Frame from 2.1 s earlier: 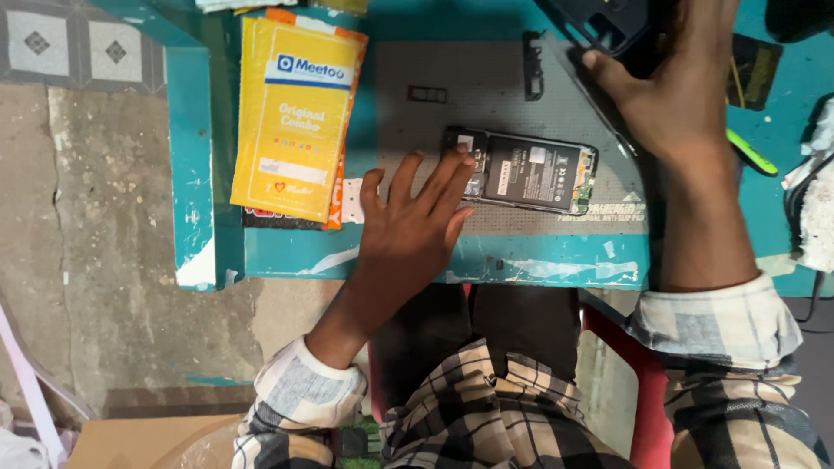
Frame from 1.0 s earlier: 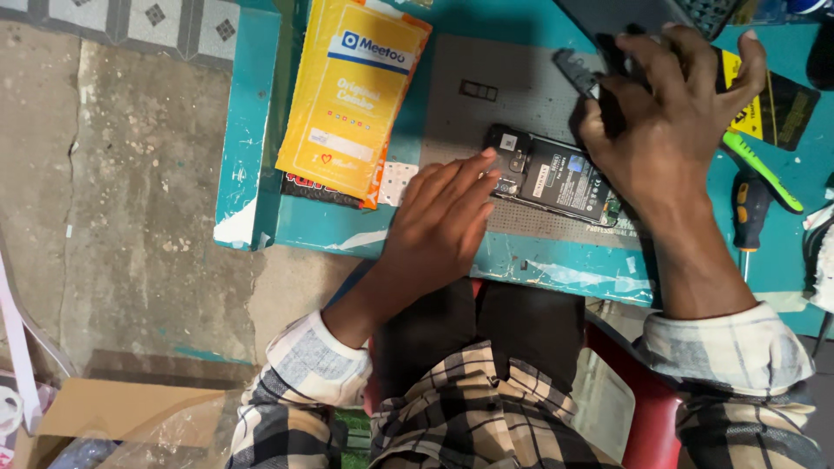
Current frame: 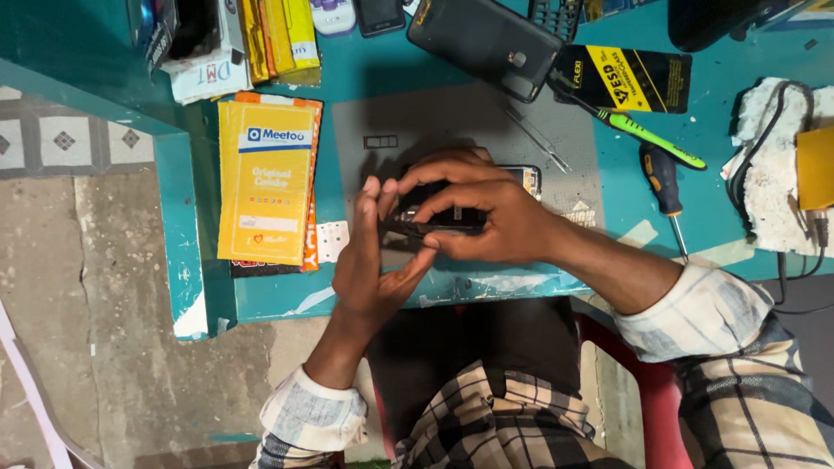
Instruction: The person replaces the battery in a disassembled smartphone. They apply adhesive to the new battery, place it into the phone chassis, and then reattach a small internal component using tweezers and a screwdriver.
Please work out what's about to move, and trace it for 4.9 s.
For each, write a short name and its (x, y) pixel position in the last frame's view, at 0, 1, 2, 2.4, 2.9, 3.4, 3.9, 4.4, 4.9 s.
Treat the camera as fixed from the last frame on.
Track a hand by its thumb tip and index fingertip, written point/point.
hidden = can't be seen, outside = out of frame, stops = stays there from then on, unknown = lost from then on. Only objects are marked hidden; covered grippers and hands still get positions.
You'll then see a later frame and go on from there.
small black plastic phone component cover: (407, 216) (421, 207) (442, 214) (447, 231) (446, 229) (447, 232) (440, 221) stops
green and black cleaning brush: (629, 126) (580, 132) (504, 111) (496, 115) (497, 116) (494, 120) (507, 104) (527, 118) (517, 116)
left hand: (432, 235)/(365, 197) (440, 241)/(406, 167) (454, 242)/(457, 196) (456, 252)/(460, 203) (450, 246)/(465, 208) (453, 247)/(466, 208) (448, 246)/(468, 222) (451, 244)/(467, 215) (449, 247)/(467, 212)
right hand: (431, 247)/(421, 224) (533, 128)/(514, 109) (489, 195)/(457, 208) (484, 204)/(452, 209) (485, 205)/(450, 208) (485, 199)/(453, 206) (501, 185)/(465, 193) (475, 196)/(463, 188) (457, 212)/(452, 196)

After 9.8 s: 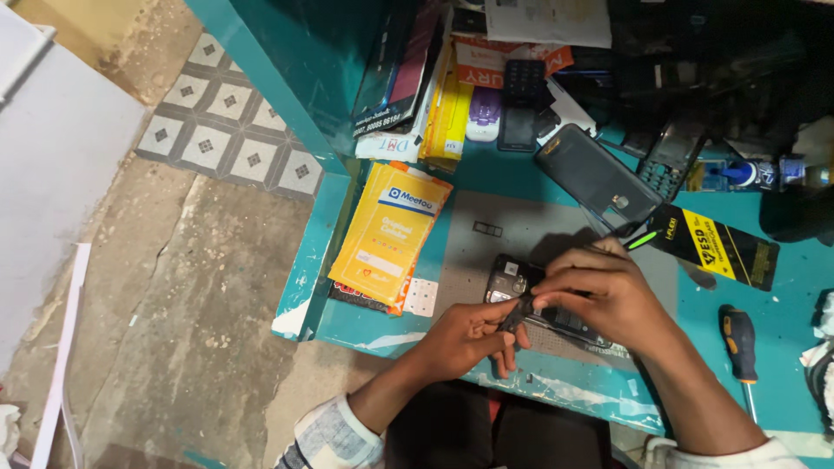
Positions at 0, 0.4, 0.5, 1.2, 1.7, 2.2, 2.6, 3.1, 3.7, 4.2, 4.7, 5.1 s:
small black plastic phone component cover: (516, 314) (515, 315) (515, 315) (511, 311) (510, 303) (511, 308) (507, 300) (507, 290) (494, 291) (488, 293) (486, 293) (495, 303)
green and black cleaning brush: (625, 248) (626, 249) (630, 247) (650, 245) (615, 254) (598, 261) (585, 270) (608, 262) (603, 270) (616, 264) (651, 251) (657, 245)
left hand: (512, 340)/(538, 307) (510, 339)/(537, 315) (510, 339)/(537, 316) (510, 335)/(535, 304) (514, 319)/(533, 285) (508, 307)/(531, 290) (506, 300)/(527, 285) (502, 296)/(521, 282) (501, 296)/(514, 277) (499, 293)/(506, 274) (498, 296)/(507, 279) (504, 311)/(513, 291)
right hand: (538, 308)/(537, 295) (542, 311)/(539, 298) (541, 313)/(538, 300) (551, 300)/(550, 284) (537, 333)/(532, 317) (521, 333)/(521, 322) (508, 338)/(513, 327) (511, 331)/(515, 320) (511, 327)/(515, 320) (516, 321)/(520, 311) (537, 312)/(539, 300) (545, 315)/(548, 297)

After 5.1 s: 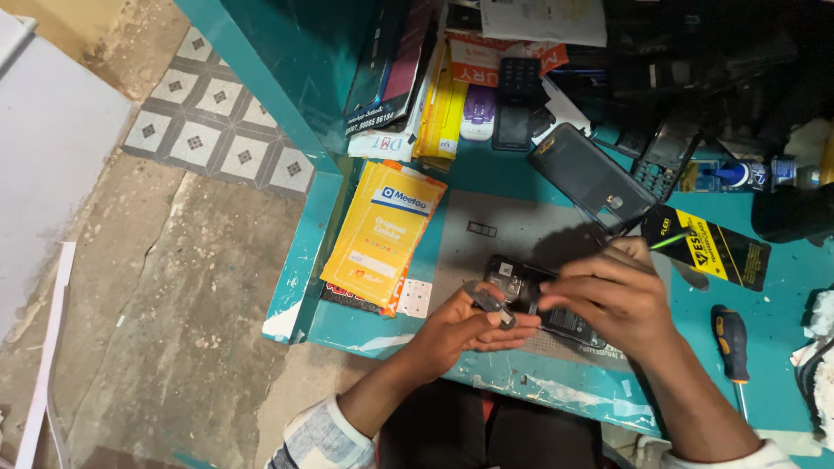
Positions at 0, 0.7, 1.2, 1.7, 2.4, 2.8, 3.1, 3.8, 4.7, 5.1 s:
small black plastic phone component cover: (489, 304) (504, 322) (508, 323) (508, 321) (519, 324) (516, 313) (518, 315) (514, 318) (520, 306) (513, 307)
green and black cleaning brush: (652, 246) (625, 252) (617, 251) (627, 252) (619, 256) (659, 249) (633, 257) (620, 274) (650, 264) (623, 271)
left hand: (498, 312)/(507, 292) (500, 319)/(512, 318) (500, 323)/(513, 325) (497, 322)/(511, 323) (496, 326)/(513, 325) (507, 327)/(515, 314) (511, 329)/(516, 313) (503, 334)/(511, 305) (510, 337)/(510, 299) (503, 326)/(505, 294)
right hand: (539, 316)/(542, 298) (540, 337)/(540, 321) (540, 333)/(540, 318) (545, 335)/(549, 315) (543, 323)/(551, 311) (569, 307)/(581, 286) (551, 323)/(559, 298) (535, 320)/(536, 301) (554, 299)/(559, 280) (535, 317)/(536, 297)

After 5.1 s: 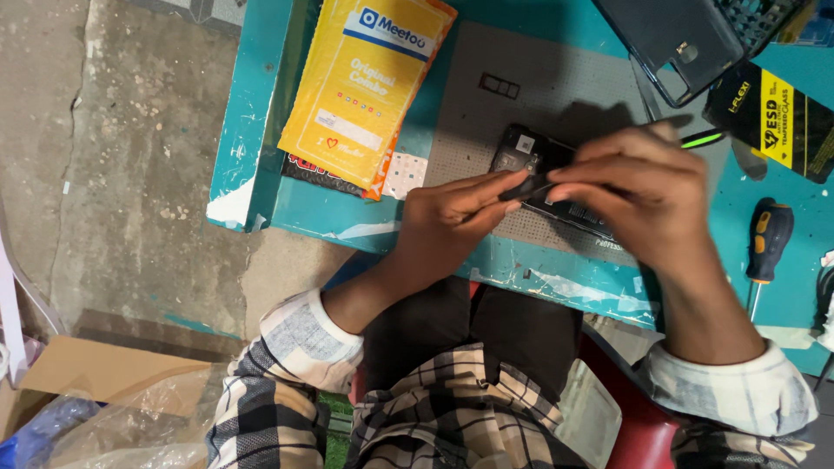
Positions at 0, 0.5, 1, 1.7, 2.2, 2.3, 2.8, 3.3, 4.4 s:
small black plastic phone component cover: (526, 186) (522, 187) (532, 172) (528, 160) (532, 173) (532, 176) (533, 177) (523, 164) (521, 166)
green and black cleaning brush: (682, 145) (671, 150) (734, 131) (723, 135) (690, 139) (691, 140) (670, 143) (661, 191) (673, 193)
left hand: (511, 208)/(518, 170) (507, 201)/(515, 171) (505, 201)/(513, 166) (487, 176)/(509, 165) (509, 199)/(526, 179) (508, 200)/(523, 178) (511, 205)/(531, 184) (507, 196)/(525, 175) (506, 196)/(521, 177)
right hand: (551, 198)/(558, 175) (545, 194)/(551, 173) (582, 159)/(590, 144) (575, 171)/(591, 147) (552, 192)/(561, 166) (550, 200)/(557, 177) (546, 198)/(550, 175) (533, 186)/(540, 173) (536, 184)/(539, 170)

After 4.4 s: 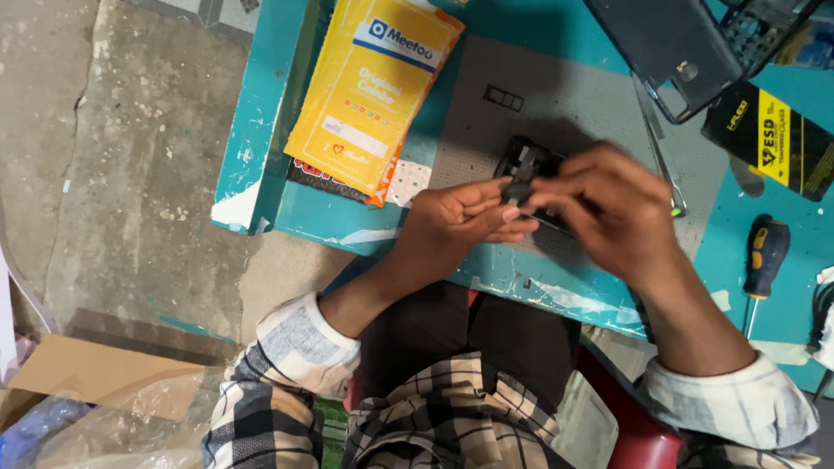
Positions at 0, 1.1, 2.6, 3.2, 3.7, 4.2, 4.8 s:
small black plastic phone component cover: (523, 179) (529, 190) (510, 196) (498, 196) (496, 195) (491, 196) (501, 195)
green and black cleaning brush: (671, 210) (724, 198) (671, 193) (645, 194) (680, 185) (650, 191) (647, 175)
left hand: (507, 208)/(522, 189) (506, 211)/(520, 190) (511, 208)/(527, 187) (507, 206)/(522, 203) (497, 200)/(516, 185) (490, 189)/(503, 161) (488, 181)/(514, 170)
right hand: (537, 197)/(540, 183) (580, 164)/(589, 156) (542, 203)/(527, 173) (535, 204)/(517, 174) (554, 196)/(534, 165) (528, 228)/(515, 212) (528, 208)/(520, 189)

